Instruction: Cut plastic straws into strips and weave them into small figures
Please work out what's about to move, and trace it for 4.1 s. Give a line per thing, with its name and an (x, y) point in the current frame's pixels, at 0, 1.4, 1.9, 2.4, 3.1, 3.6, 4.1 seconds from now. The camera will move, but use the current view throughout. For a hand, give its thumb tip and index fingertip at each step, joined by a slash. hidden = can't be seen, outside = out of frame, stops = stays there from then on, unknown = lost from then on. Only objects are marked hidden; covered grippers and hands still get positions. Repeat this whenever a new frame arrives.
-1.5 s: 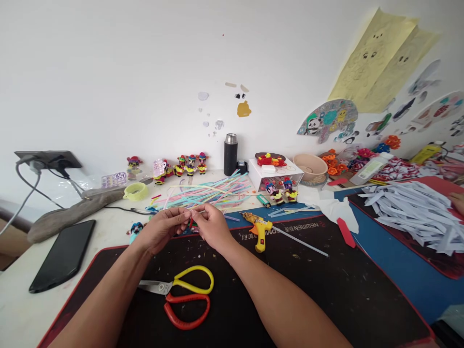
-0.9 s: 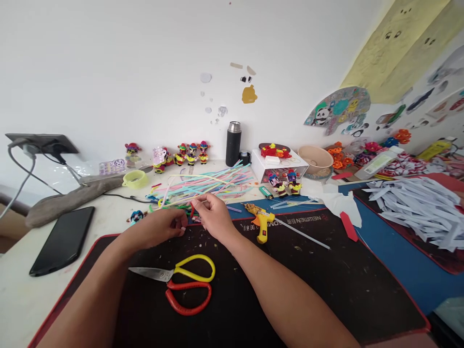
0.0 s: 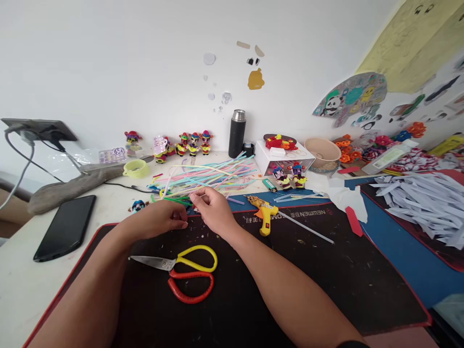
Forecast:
pale pink straw strip: (194, 192) (193, 195) (188, 193) (189, 188) (178, 188) (176, 178) (177, 179)
left hand: (188, 224)/(183, 226) (186, 221)/(186, 221) (183, 195)/(180, 197) (175, 186)/(174, 190) (168, 181)/(169, 186) stops
right hand: (191, 194)/(192, 199) (188, 199)/(188, 201) (191, 194)/(191, 199) (204, 182)/(206, 199) (192, 204)/(197, 221) (218, 189)/(218, 191) (224, 205)/(222, 205)

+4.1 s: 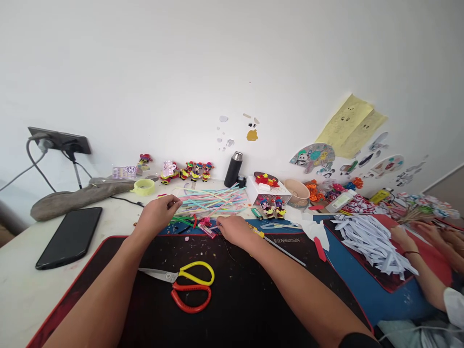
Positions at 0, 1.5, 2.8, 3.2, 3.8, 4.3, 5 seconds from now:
pale pink straw strip: (186, 200) (196, 215) (198, 212) (181, 205) (179, 199) (178, 199) (161, 179)
pale pink straw piece: hidden hidden hidden (204, 219) (220, 217) hidden hidden
left hand: (181, 202)/(179, 205) (193, 207)/(188, 212) (195, 205)/(187, 213) (179, 195)/(174, 200) (178, 196)/(175, 199) (178, 196)/(176, 199) (162, 185)/(159, 188)
right hand: (220, 227)/(218, 227) (198, 222)/(201, 227) (206, 212)/(203, 222) (203, 220)/(201, 230) (225, 215)/(225, 218) (208, 209)/(206, 206) (212, 200)/(211, 199)

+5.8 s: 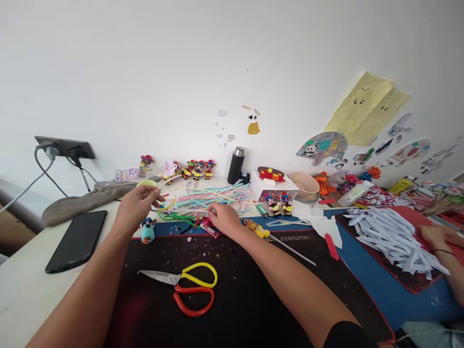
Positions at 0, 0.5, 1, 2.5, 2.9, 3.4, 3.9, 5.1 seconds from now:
pale pink straw strip: (167, 182) (178, 196) (193, 196) (178, 184) (186, 206) (188, 233) (186, 234) (179, 221)
pale pink straw piece: hidden (201, 210) (203, 202) (201, 216) (204, 227) (207, 229) (207, 229) hidden
left hand: (164, 190)/(161, 193) (181, 190)/(178, 194) (185, 196)/(183, 201) (182, 185)/(180, 186) (184, 204)/(181, 206) (170, 230)/(174, 233) (166, 231)/(169, 234) (168, 225)/(167, 227)
right hand: (209, 213)/(208, 213) (203, 205)/(203, 208) (200, 196)/(200, 203) (208, 209)/(207, 215) (208, 228)/(208, 235) (211, 235)/(210, 241) (211, 238)/(208, 244) (194, 310)/(197, 278)

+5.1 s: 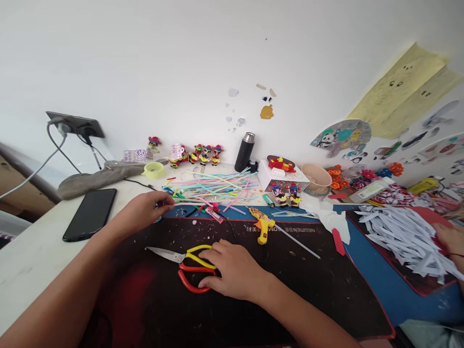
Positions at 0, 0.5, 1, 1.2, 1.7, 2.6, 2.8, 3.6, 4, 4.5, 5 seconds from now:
red and yellow scissors: (186, 261) (188, 260) (200, 221) (205, 220) (216, 202) (213, 208) (216, 207) (217, 208) (213, 212) (215, 210) (209, 214)
pale pink straw strip: (184, 204) (153, 211) (183, 178) (202, 175) (201, 179) (192, 176) (193, 176) (195, 178) (200, 178) (198, 180) (203, 181)
left hand: (173, 207)/(173, 209) (168, 204)/(163, 209) (192, 197)/(189, 201) (204, 190)/(196, 194) (193, 180)/(184, 187) (180, 177)/(174, 181) (180, 178)/(174, 181) (183, 180)/(175, 184) (192, 176)/(185, 180) (198, 180)/(188, 187) (202, 179)/(193, 184)
right hand: (197, 287)/(200, 258) (198, 277)/(201, 268) (208, 227)/(204, 233) (200, 215)/(195, 218) (219, 196)/(202, 201) (207, 204)/(202, 211) (207, 203)/(204, 211) (207, 202)/(210, 213) (202, 210)/(207, 219) (205, 210)/(206, 216) (200, 214)/(201, 220)

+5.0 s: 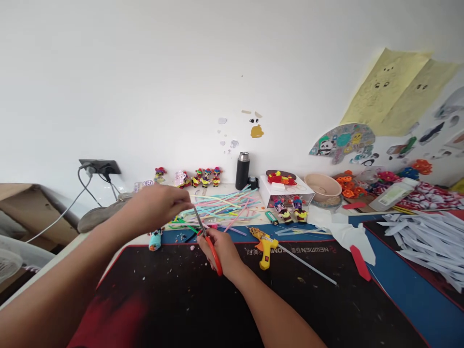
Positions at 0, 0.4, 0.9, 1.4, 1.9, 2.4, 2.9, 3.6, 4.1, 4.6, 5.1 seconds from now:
left hand: (191, 203)/(185, 209) (204, 203)/(197, 205) (189, 205)/(182, 212) (198, 190)/(191, 196) (191, 200)/(185, 207) (194, 207)/(188, 214) (197, 209)/(192, 212) (195, 209)/(185, 215) (187, 211)/(181, 218) (194, 205)/(186, 211) (185, 209)/(180, 213)
right hand: (195, 238)/(197, 245) (193, 243)/(196, 247) (197, 233)/(200, 240) (194, 244)/(194, 246) (197, 234)/(200, 240) (199, 237)/(199, 244) (193, 248)/(194, 249) (192, 242)/(195, 248) (193, 247)/(193, 251) (193, 245)/(192, 249) (195, 241)/(195, 248)

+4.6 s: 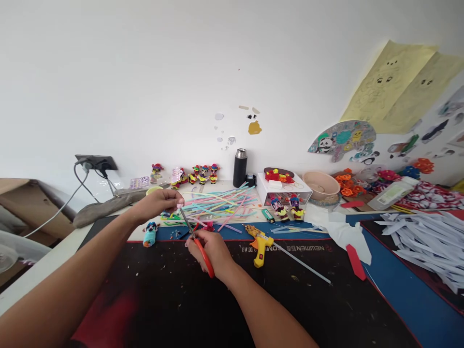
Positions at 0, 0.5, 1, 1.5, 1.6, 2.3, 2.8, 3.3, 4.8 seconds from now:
left hand: (187, 202)/(179, 208) (177, 206)/(173, 211) (179, 199)/(173, 203) (174, 199)/(169, 196) (173, 203)/(169, 205) (165, 205)/(162, 209) (185, 211)/(185, 217) (186, 210)/(179, 215) (175, 211)/(167, 223)

